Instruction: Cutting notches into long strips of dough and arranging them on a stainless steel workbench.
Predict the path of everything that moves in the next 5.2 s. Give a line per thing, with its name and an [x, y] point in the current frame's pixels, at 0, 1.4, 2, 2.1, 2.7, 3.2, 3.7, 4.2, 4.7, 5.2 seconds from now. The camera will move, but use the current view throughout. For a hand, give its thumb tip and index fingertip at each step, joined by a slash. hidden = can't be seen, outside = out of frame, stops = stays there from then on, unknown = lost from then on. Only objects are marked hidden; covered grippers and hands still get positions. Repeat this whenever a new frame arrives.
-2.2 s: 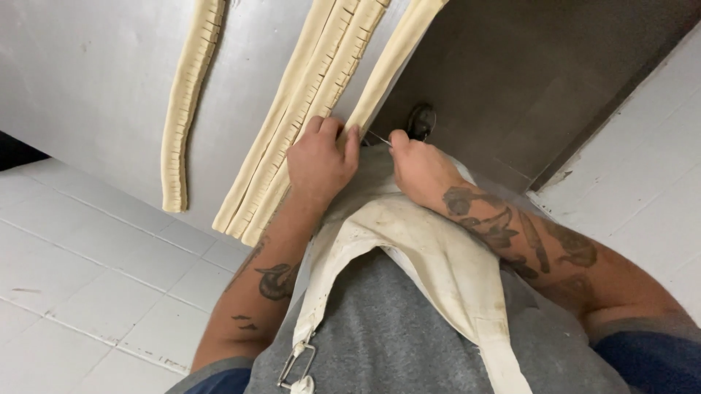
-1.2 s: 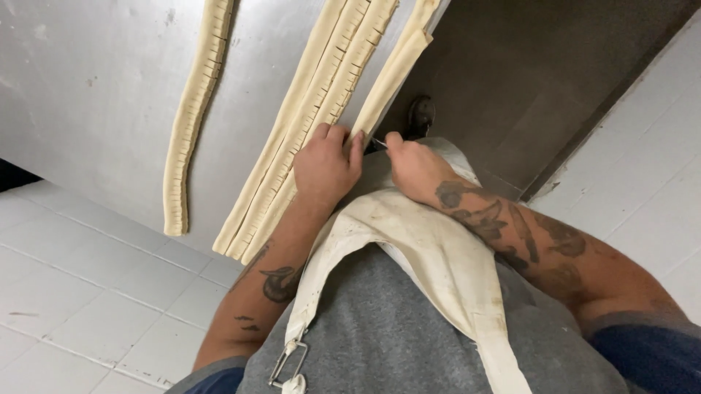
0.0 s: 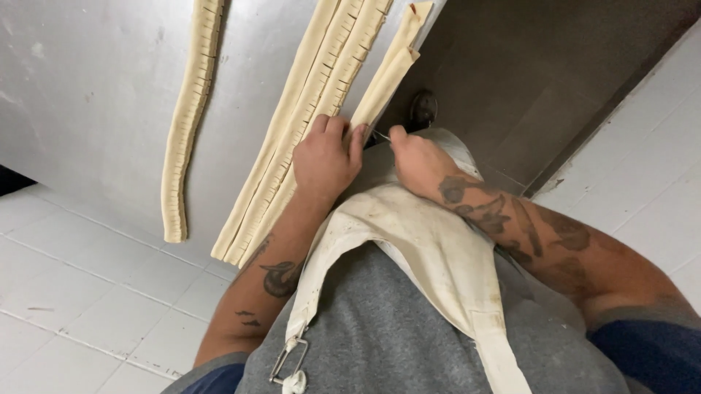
small metal knife: [381, 135] [433, 133] [432, 131] [431, 133] [431, 132] [389, 124] [390, 120] [393, 112] [402, 107] [406, 102]
short notched dough strip: [365, 115] [387, 78] [388, 68] [388, 61] [381, 72] [362, 110] [369, 102] [375, 93] [380, 82] [385, 67]
left hand: [362, 130]/[346, 130] [393, 92]/[371, 75] [408, 80]/[378, 47] [407, 90]/[387, 63] [396, 108]/[387, 82] [354, 104]/[350, 92] [363, 108]/[362, 95] [369, 107]/[366, 93] [375, 96]/[371, 83] [379, 86]/[373, 69]
right hand: [400, 156]/[399, 143] [440, 146]/[442, 144] [441, 146]/[443, 145] [440, 147]/[442, 144] [442, 149]/[443, 142] [403, 136]/[406, 133] [410, 138]/[416, 136] [412, 129]/[413, 124] [417, 122]/[422, 116] [421, 117]/[427, 116]

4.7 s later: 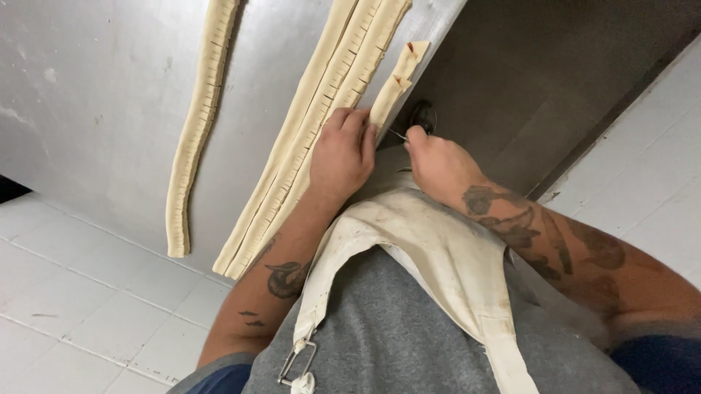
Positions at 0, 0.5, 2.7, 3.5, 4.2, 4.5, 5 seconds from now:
small metal knife: [399, 135] [403, 130] hidden outside stops
short notched dough strip: [378, 117] [383, 103] [286, 248] [286, 248] [290, 267] [282, 265] [281, 270]
left hand: [373, 128]/[370, 115] [377, 118]/[372, 102] [335, 106]/[312, 91] [410, 204]/[390, 195] [285, 290]/[266, 283] [279, 296]/[276, 290] [281, 305]/[281, 297]

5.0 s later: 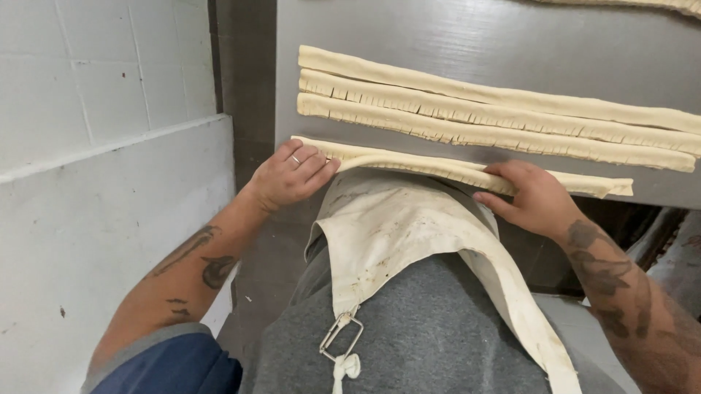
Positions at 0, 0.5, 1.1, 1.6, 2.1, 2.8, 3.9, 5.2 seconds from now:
short notched dough strip: [433, 167] [437, 170] [442, 141] [447, 143] [444, 140] [472, 143] stops
short notched dough strip: [455, 163] [455, 163] [455, 163] [455, 163] [455, 163] [455, 163] [479, 170] [476, 165]
left hand: [332, 171]/[335, 162] [338, 177]/[344, 164] [327, 137]/[325, 121] [300, 114]/[289, 105] [524, 175]/[547, 151] [567, 178]/[555, 151] [359, 163]/[341, 150] [316, 151]/[307, 137]
right hand: [484, 198]/[487, 171] [507, 191]/[508, 189] [498, 164]/[502, 164] [519, 170]/[532, 154] [591, 194]/[600, 181] [601, 164]/[613, 152] [531, 195]/[530, 177] [400, 171]/[403, 155]

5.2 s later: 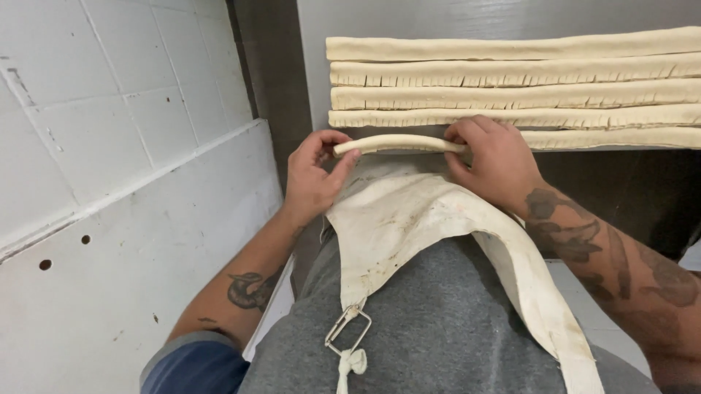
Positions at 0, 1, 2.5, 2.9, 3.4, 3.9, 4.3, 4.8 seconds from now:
short notched dough strip: [537, 140] [539, 137] [537, 136] [491, 135] [511, 135] [508, 135] [503, 133] [545, 144]
left hand: [357, 152]/[346, 139] [348, 137]/[329, 132] [547, 150]/[544, 139] [596, 151]/[589, 133] [626, 150]/[614, 134] [615, 153]/[604, 140] [639, 127]/[615, 120] [583, 151]/[572, 135]
right hand: [447, 158]/[449, 140] [441, 144]/[443, 129] [662, 149]/outside [685, 161]/outside outside outside outside [643, 151]/[656, 131]

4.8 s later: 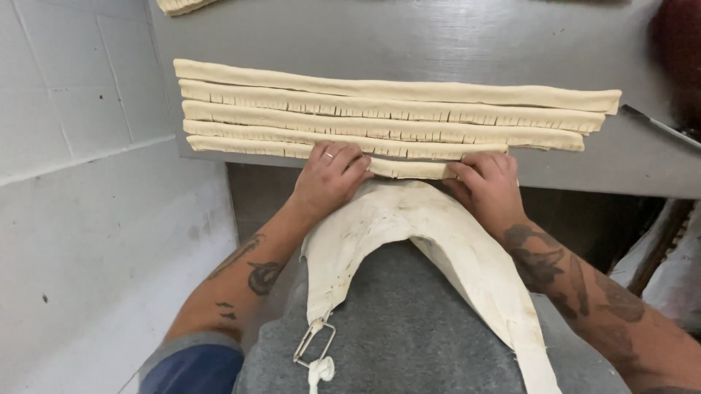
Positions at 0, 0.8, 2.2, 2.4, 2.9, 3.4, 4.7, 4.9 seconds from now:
short notched dough strip: [372, 166] [334, 156] stops
long smooth dough strip: [394, 89] [394, 89] [394, 89] [394, 89] [394, 89] [394, 89] [382, 98] [383, 97]
long notched dough strip: outside outside outside outside [331, 5] [350, 39] [371, 12] [371, 12]
left hand: [375, 173]/[369, 159] [321, 140]/[316, 119] [185, 7]/outside outside [165, 11]/[169, 4] [178, 44]/[181, 32] [202, 77]/[202, 64] [205, 67]/[205, 59]
right hand: [445, 180]/[447, 164] [410, 145]/[410, 130] outside outside [303, 3]/outside [279, 50]/[289, 44] [484, 91]/[502, 76] [493, 113]/[510, 100]

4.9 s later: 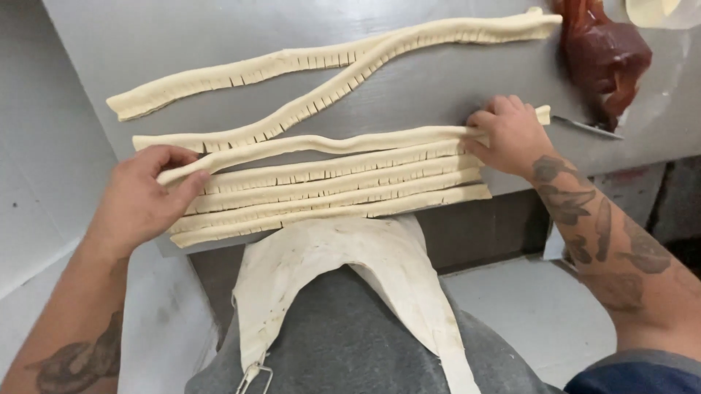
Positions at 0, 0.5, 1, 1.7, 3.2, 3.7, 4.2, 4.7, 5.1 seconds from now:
long smooth dough strip: [356, 143] [321, 100] outside stops
long notched dough strip: [348, 79] [348, 79] [348, 79] [336, 96] [433, 136] [433, 136] [433, 136] [350, 112] [357, 115]
left hand: [202, 173]/[194, 162] [130, 137]/[112, 113] [133, 88]/[122, 88] [201, 171]/[191, 141] unknown
right hand: [464, 143]/[473, 129] [541, 71]/[559, 66] [358, 61]/[356, 41] [316, 160]/[307, 137] [521, 106]/[522, 85] [527, 141]/[528, 125] [552, 128]/[559, 109] [518, 102]/[526, 85] [530, 107]/[515, 104]

